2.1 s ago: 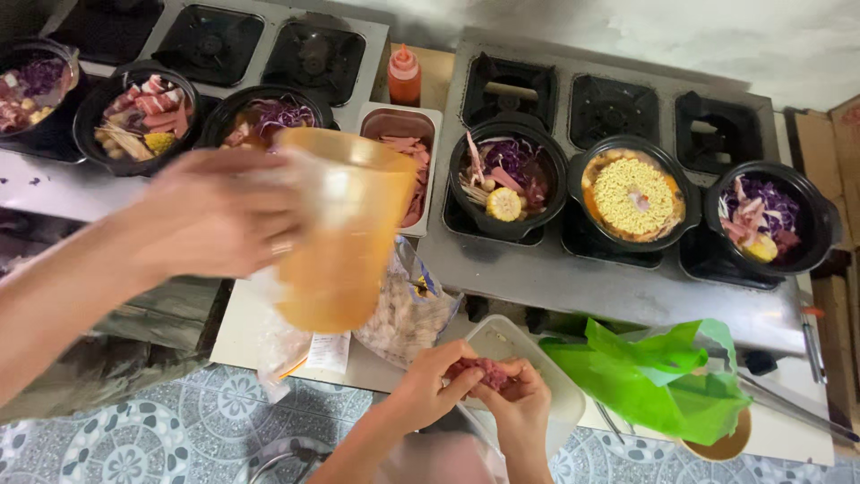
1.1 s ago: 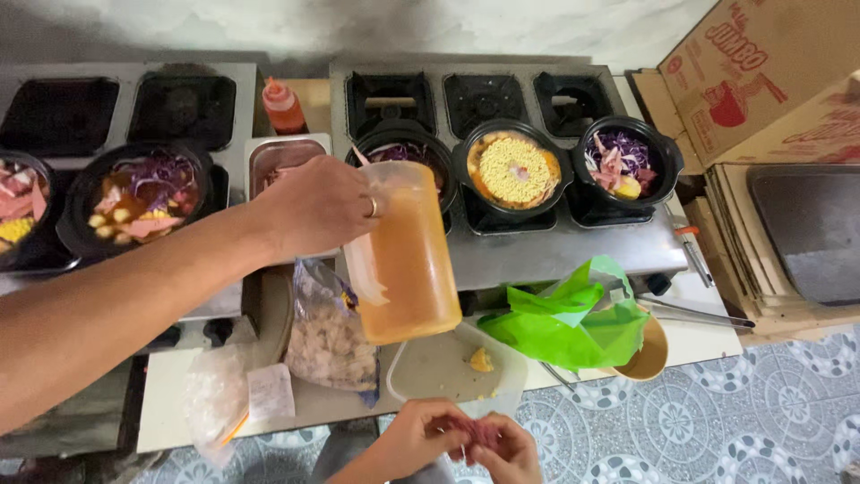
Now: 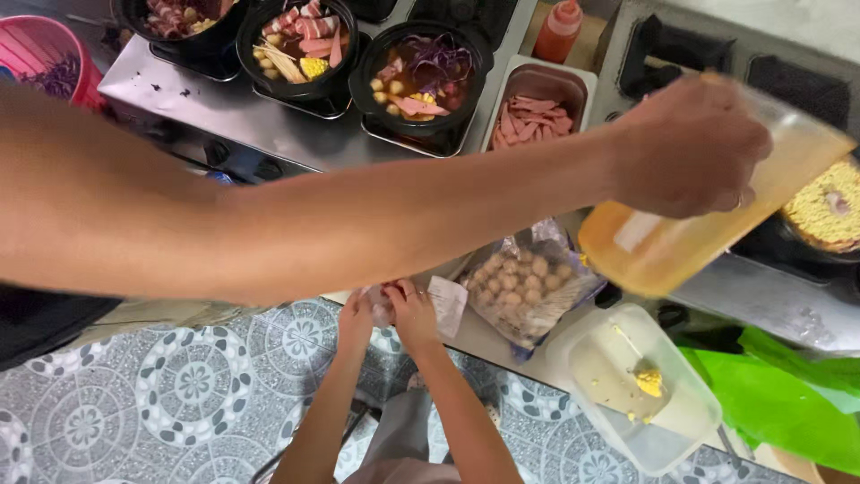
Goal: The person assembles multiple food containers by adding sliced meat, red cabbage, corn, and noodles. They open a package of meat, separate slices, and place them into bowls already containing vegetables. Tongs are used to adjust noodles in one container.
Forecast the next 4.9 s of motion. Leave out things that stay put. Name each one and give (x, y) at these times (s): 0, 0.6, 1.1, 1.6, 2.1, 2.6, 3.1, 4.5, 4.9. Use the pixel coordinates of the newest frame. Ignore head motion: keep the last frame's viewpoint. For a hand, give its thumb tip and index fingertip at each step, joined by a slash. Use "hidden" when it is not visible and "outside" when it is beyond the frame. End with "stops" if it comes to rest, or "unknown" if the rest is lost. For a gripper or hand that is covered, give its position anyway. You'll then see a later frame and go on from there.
raw red meat slice: (439, 314) (392, 279) stops
small clear plastic bag: (380, 304) (392, 274) stops
green plastic bag: (779, 394) (779, 394) (779, 394) (740, 401) (735, 416) (802, 429) stops
round instant noodle block: (828, 204) (828, 204) (828, 204) (828, 204) (828, 204) (828, 204) (828, 204) outside outside
left hand: (369, 280)/(376, 284) (419, 338)/(415, 330) (670, 462)/(673, 418) (706, 428)/(725, 386) (672, 419)/(689, 397) (687, 408)/(693, 380) (699, 396)/(706, 372) (716, 402)/(719, 383) (717, 399)/(720, 381)
right hand: (392, 297)/(386, 283) (439, 347)/(442, 345) outside (775, 420)/(753, 405) outside outside outside outside outside

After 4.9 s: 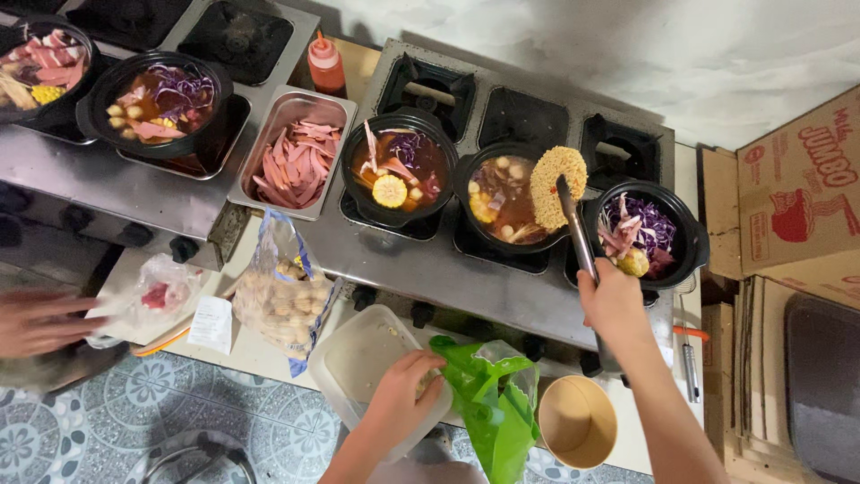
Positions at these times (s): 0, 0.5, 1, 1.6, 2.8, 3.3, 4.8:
metal tongs: (583, 253) (610, 268) (595, 273) (618, 268) (640, 263) (558, 248) (558, 241)
round instant noodle block: (558, 187) (554, 193) (537, 198) (549, 202) (530, 200) stops
left hand: (438, 381)/(441, 364) (435, 379)/(439, 363) (437, 382)/(440, 367) (420, 379)/(424, 363) (438, 385)/(440, 370) (435, 385)/(438, 370) (429, 381)/(432, 366)
right hand: (581, 272)/(590, 280) (603, 268)/(598, 276) (589, 272)/(578, 277) (606, 267)/(600, 275) (617, 254)/(627, 270) (560, 265)/(574, 268) (558, 255)/(566, 268)

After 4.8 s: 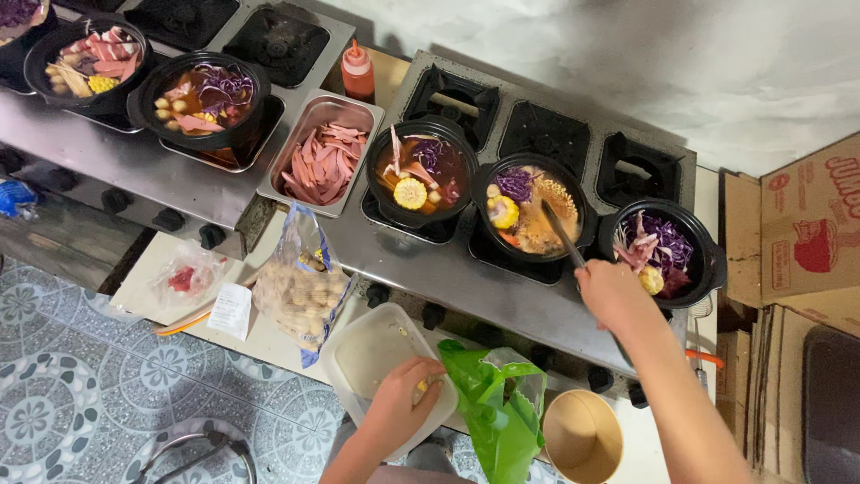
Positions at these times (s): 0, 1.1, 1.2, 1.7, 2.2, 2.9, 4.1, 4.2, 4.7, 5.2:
metal tongs: (575, 255) (584, 244) (581, 228) (573, 240) (576, 266) (579, 234) (566, 268) (578, 273) (644, 449) (619, 419)
left hand: (437, 386)/(442, 371) (439, 379)/(441, 366) (437, 377)/(439, 365) (438, 375)/(440, 364) (436, 377)/(438, 365) (437, 386)/(440, 372) (428, 386)/(430, 374) (431, 392)/(433, 379) (446, 418)/(446, 404) (438, 431)/(436, 420)
right hand: (574, 270)/(582, 284) (589, 256)/(596, 267) (586, 246)/(592, 258) (578, 259)/(590, 266) (587, 281)/(597, 289) (583, 250)/(594, 263) (572, 294)/(591, 295) (584, 312)/(599, 310) (663, 476)/(666, 460) (629, 442)/(636, 420)

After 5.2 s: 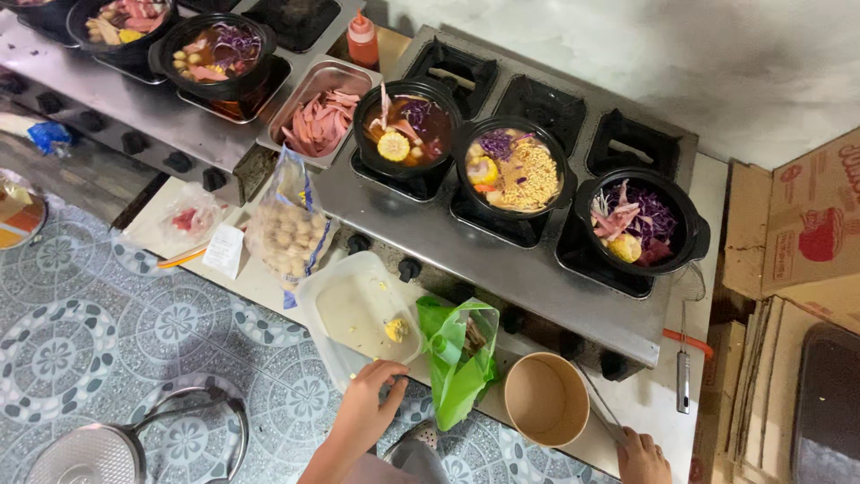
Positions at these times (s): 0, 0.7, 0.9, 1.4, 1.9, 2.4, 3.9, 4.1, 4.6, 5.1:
metal tongs: (605, 410) (581, 238) (559, 208) (542, 198) (544, 190) (553, 177) hidden hidden hidden hidden
left hand: (404, 384)/(404, 373) (410, 376)/(412, 362) (408, 374)/(410, 361) (397, 353)/(401, 339) (386, 349)/(392, 333) (381, 340)/(386, 328) (211, 306)/(209, 294) (159, 301)/(153, 290) (57, 203)/(57, 196) (47, 160)/(50, 134)
right hand: (612, 433)/(622, 412) (607, 283)/(620, 264) (583, 230)/(597, 226) (574, 222)/(589, 227) (564, 216)/(585, 221) (578, 199)/(599, 213) (312, 272)/(320, 265) (238, 267)/(246, 261) (128, 223)/(138, 217) (88, 182)/(98, 161)

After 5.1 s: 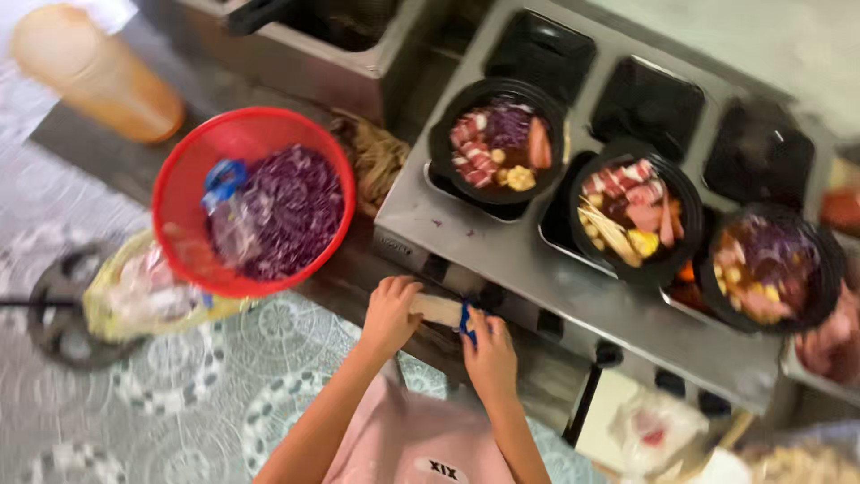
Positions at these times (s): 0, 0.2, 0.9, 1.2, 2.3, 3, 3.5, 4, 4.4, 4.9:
metal tongs: hidden hidden outside outside hidden (673, 324) (564, 165) (573, 202) (585, 219) (471, 231)
clear plastic container: outside outside outside outside outside outside (402, 353) (379, 241) (386, 224) (388, 224)
small broken corn piece: outside outside outside outside outside outside (425, 398) (390, 304) (402, 279) (401, 274)
blue and white enoki mushroom packet: (443, 313) (454, 323) hidden hidden (483, 341) stops
left hand: (421, 315)/(423, 285) (431, 323)/(444, 295) outside outside outside outside (377, 391)/(346, 366) (353, 313)/(332, 289) (374, 301)/(343, 282) (378, 311)/(341, 291)
right hand: (465, 338)/(474, 313) (462, 340)/(472, 320) outside outside outside (719, 376)/(719, 330) (607, 189)/(601, 168) (608, 234)/(607, 208) (616, 263)/(622, 232) (521, 286)/(519, 250)

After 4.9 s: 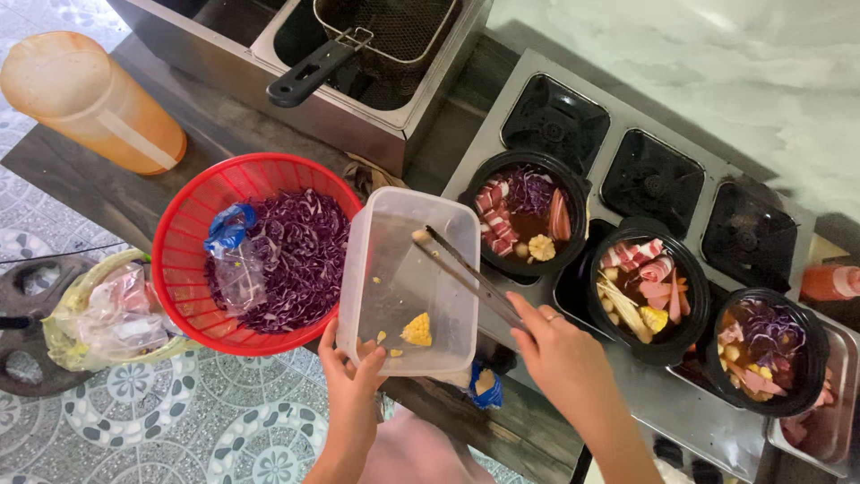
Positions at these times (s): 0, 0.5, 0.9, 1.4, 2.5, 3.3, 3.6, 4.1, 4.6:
metal tongs: (477, 280) (552, 260) (540, 245) (557, 267) (575, 270) (549, 319) (539, 327) (571, 256) (588, 255)
clear plastic container: (410, 282) (402, 286) (405, 288) (407, 286) (423, 308) (433, 315) (431, 318) (438, 327) (446, 339)
small broken corn piece: (417, 329) (427, 334) (429, 334) (431, 334) (448, 352) (456, 362) (454, 365) (461, 372) (473, 387)
small beige fish ball: (421, 237) (425, 249) (427, 251) (431, 251) (441, 265) (450, 276) (444, 269) (449, 277) (456, 286)
small beige fish ball: hidden hidden hidden (520, 208) (442, 283) (450, 293) (448, 295) (451, 301) (460, 309)
small beige fish ball: hidden hidden hidden hidden (524, 247) (511, 253) (482, 259) (438, 267) (445, 277)
left hand: (377, 352)/(337, 326) (366, 358)/(327, 335) (367, 360)/(329, 335) (374, 359)/(332, 333) (382, 383)/(338, 353) (398, 389)/(350, 359) (395, 390)/(350, 363) (404, 400)/(353, 369) (414, 408)/(365, 381)
right hand: (522, 338)/(521, 301) (577, 302)/(580, 275) (567, 289)/(569, 265) (579, 315)/(583, 288) (613, 299)/(602, 277) (567, 364)/(571, 332) (565, 367)/(569, 326) (622, 272)/(594, 261) (622, 303)/(622, 269)

